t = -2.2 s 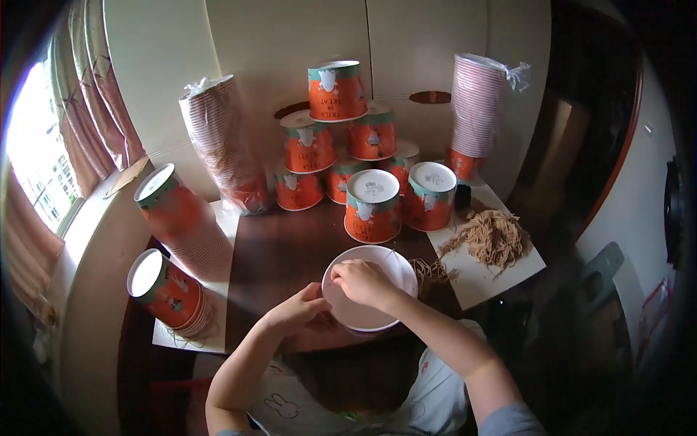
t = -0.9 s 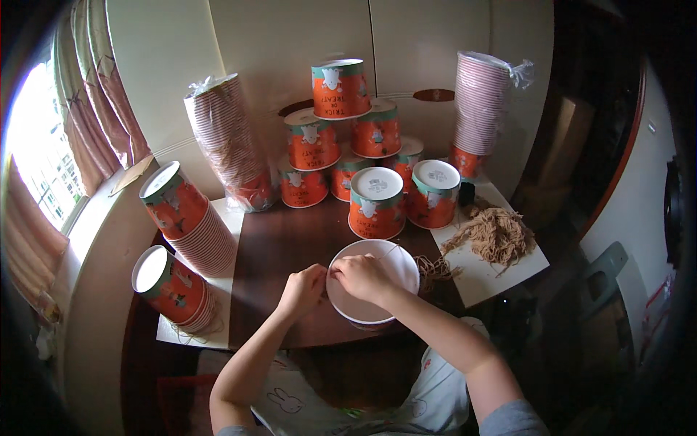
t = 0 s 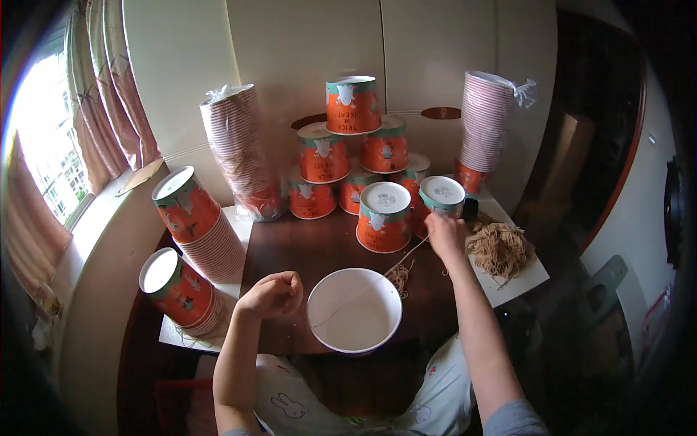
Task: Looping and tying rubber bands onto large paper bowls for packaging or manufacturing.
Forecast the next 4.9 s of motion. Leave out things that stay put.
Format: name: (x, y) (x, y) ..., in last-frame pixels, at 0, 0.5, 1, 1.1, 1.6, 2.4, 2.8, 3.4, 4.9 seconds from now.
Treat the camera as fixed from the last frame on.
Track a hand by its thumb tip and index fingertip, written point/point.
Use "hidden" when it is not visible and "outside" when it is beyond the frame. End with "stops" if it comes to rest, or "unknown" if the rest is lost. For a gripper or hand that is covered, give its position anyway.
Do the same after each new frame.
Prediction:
orange paper bucket with white interior: (355, 311) (352, 310) (362, 301) stops
single length of twine: (387, 272) (329, 320) (337, 292) (338, 292) (328, 294) (329, 284) (325, 294) (323, 300) (324, 288)
left hand: (287, 288)/(290, 291) (297, 273)/(298, 276) (324, 295)/(329, 294) (327, 295)/(332, 295) (326, 296)/(328, 298) (322, 297)/(318, 297) (321, 293)/(316, 287) (316, 314)/(317, 304) (320, 301)/(323, 304)
right hand: (429, 220)/(433, 222) (339, 312)/(331, 297) (344, 286)/(345, 286) (341, 285)/(340, 282) (330, 301)/(337, 296) (324, 319)/(327, 315) (326, 298)/(326, 289) (326, 298)/(331, 285) (321, 297)/(320, 279)

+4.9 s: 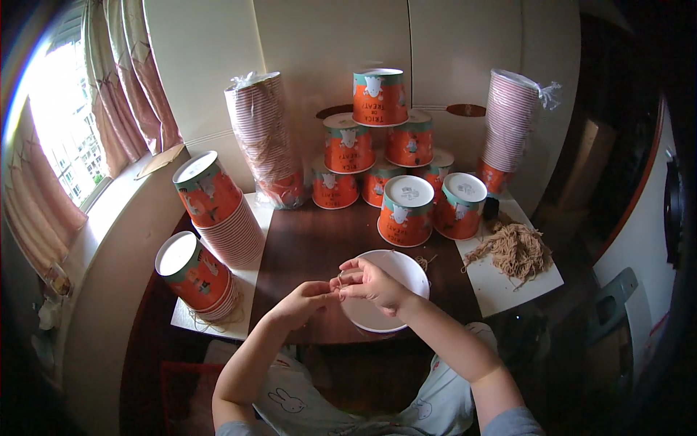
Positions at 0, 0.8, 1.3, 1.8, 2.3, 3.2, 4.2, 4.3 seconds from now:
left hand: (339, 291)/(341, 295) (331, 294)/(336, 292) (337, 293)/(337, 290) (334, 289)/(333, 283) (338, 290)/(340, 288) (327, 281)/(330, 284) (341, 286)/(342, 287) (341, 286)/(342, 287)
right hand: (341, 287)/(341, 270) (343, 288)/(342, 287) (344, 283)/(343, 284) stops

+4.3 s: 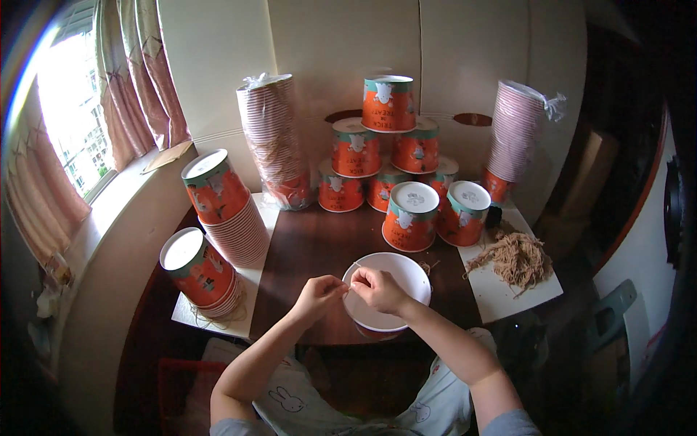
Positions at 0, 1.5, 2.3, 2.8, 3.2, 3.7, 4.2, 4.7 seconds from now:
orange paper bucket with white interior: (387, 295) (387, 296) (372, 300) (368, 306) (370, 307) stops
single length of twine: (350, 283) (349, 275) (434, 228) (370, 296) (353, 277) (335, 282) stops
left hand: (345, 288)/(346, 289) (341, 308)/(346, 304) (412, 347)/(412, 307) (317, 254)/(338, 264) (338, 280)/(338, 280) (326, 283)/(327, 280) (326, 289)/(334, 285) (327, 290)/(332, 286)
right hand: (353, 282)/(352, 285) (360, 260)/(342, 255) (412, 128)/(407, 130) (342, 247)/(330, 239) (364, 274)/(356, 266) (341, 278)/(339, 276) (342, 280)/(342, 280) (339, 285)/(341, 283)

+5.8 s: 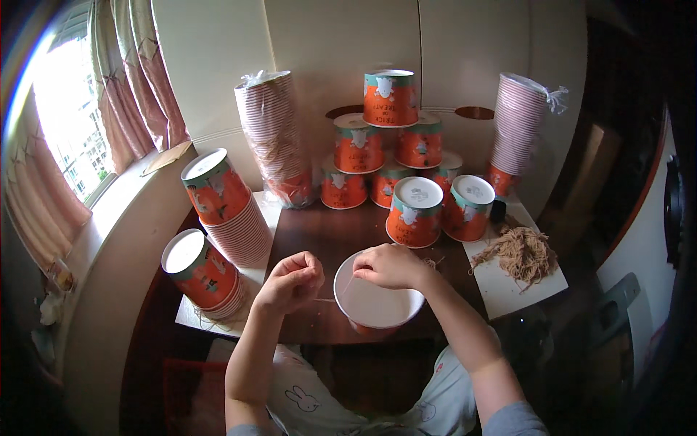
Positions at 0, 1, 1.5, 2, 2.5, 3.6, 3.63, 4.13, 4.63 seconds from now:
left hand: (313, 267)/(315, 271) (340, 287)/(343, 289) (338, 286)/(339, 288) (344, 301)/(339, 295) (329, 306)/(329, 299) (335, 300)/(336, 295) (335, 301)/(337, 296) (336, 299)/(333, 291) (335, 297)/(331, 290)
right hand: (361, 273)/(360, 270) (353, 290)/(357, 282) (354, 297)/(360, 296) (346, 298)/(348, 287) (346, 296)/(355, 280) (345, 295)/(353, 281) (345, 295)/(353, 281) (347, 300)/(348, 292) (346, 302)/(347, 295)

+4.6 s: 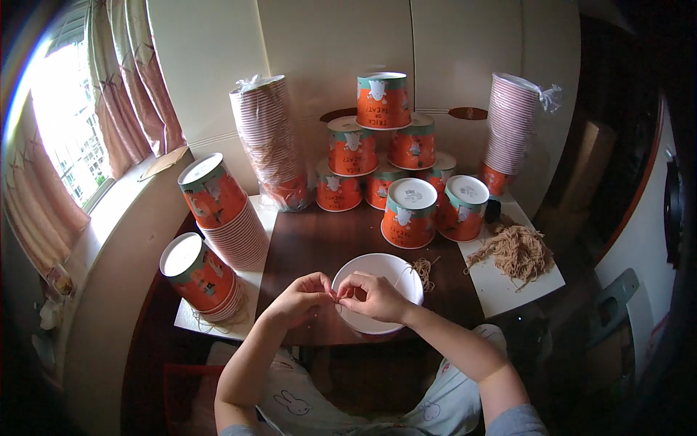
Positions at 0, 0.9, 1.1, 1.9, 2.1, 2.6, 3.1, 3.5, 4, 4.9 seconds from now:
right hand: (341, 303)/(342, 296) (344, 294)/(344, 289) (345, 290)/(343, 288) (345, 290)/(345, 290) (344, 292)/(344, 292) (344, 301)/(343, 298) (345, 291)/(343, 290) (345, 291)/(343, 290) (342, 294)/(343, 291) (341, 288)/(343, 285)

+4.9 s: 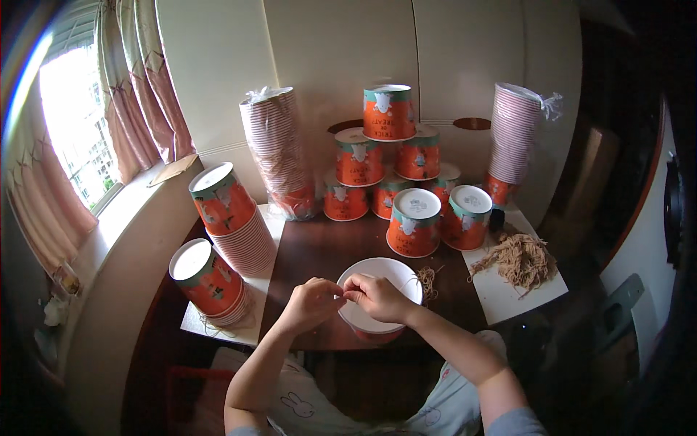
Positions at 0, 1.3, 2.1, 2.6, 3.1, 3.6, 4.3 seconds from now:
orange paper bucket with white interior: (379, 300) (386, 301) (369, 306) (162, 213) (190, 257) (204, 275) (204, 275)
single length of twine: (344, 296) (378, 281) (357, 289) (195, 283) (211, 320) hidden hidden
small bunch of twine: (428, 282) (428, 282) (428, 282) (428, 282) (428, 282) (428, 282) (413, 302)
left hand: (343, 301)/(341, 292) (346, 325)/(350, 319) (331, 288)/(327, 287) (160, 260)/(159, 262) (188, 298)/(183, 292) (190, 301)/(182, 292) (369, 316)/(371, 309)
right hand: (346, 294)/(349, 291) (389, 236)/(389, 225) (389, 280)/(381, 264) (219, 310)/(210, 289) (236, 337)/(225, 320) (306, 364)/(294, 351) (409, 291)/(412, 286)

